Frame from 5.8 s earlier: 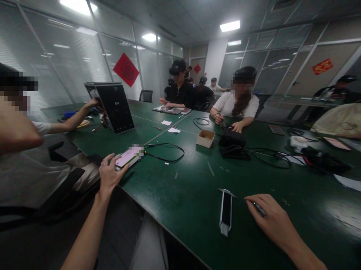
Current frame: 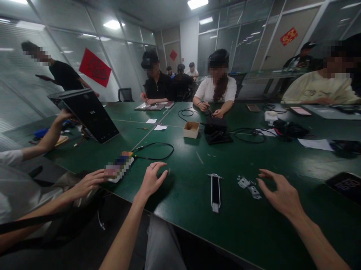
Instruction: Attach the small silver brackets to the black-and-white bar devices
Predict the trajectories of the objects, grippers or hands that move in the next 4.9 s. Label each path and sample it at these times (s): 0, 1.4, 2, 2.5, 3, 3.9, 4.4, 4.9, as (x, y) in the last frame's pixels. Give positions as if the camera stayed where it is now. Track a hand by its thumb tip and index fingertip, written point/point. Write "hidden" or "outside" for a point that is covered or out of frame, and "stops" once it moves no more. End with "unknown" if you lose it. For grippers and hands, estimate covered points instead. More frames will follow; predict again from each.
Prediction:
left hand: (165, 171)/(166, 165) (171, 161)/(172, 158) (171, 161)/(171, 158) (187, 171)/(189, 168) (207, 171)/(210, 173) (208, 176)/(207, 176) stops
right hand: (260, 180)/(259, 171) (262, 181)/(260, 172) (269, 179)/(266, 173) (279, 182)/(275, 178) (279, 183)/(277, 177) (240, 184)/(238, 176) (245, 184)/(242, 176) (246, 184)/(244, 177)

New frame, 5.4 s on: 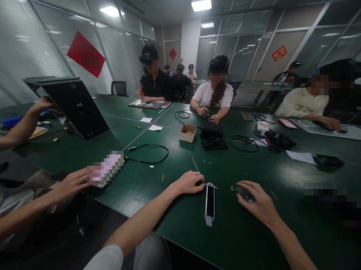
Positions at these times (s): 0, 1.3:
right hand: (239, 194)/(237, 184) (241, 194)/(241, 191)

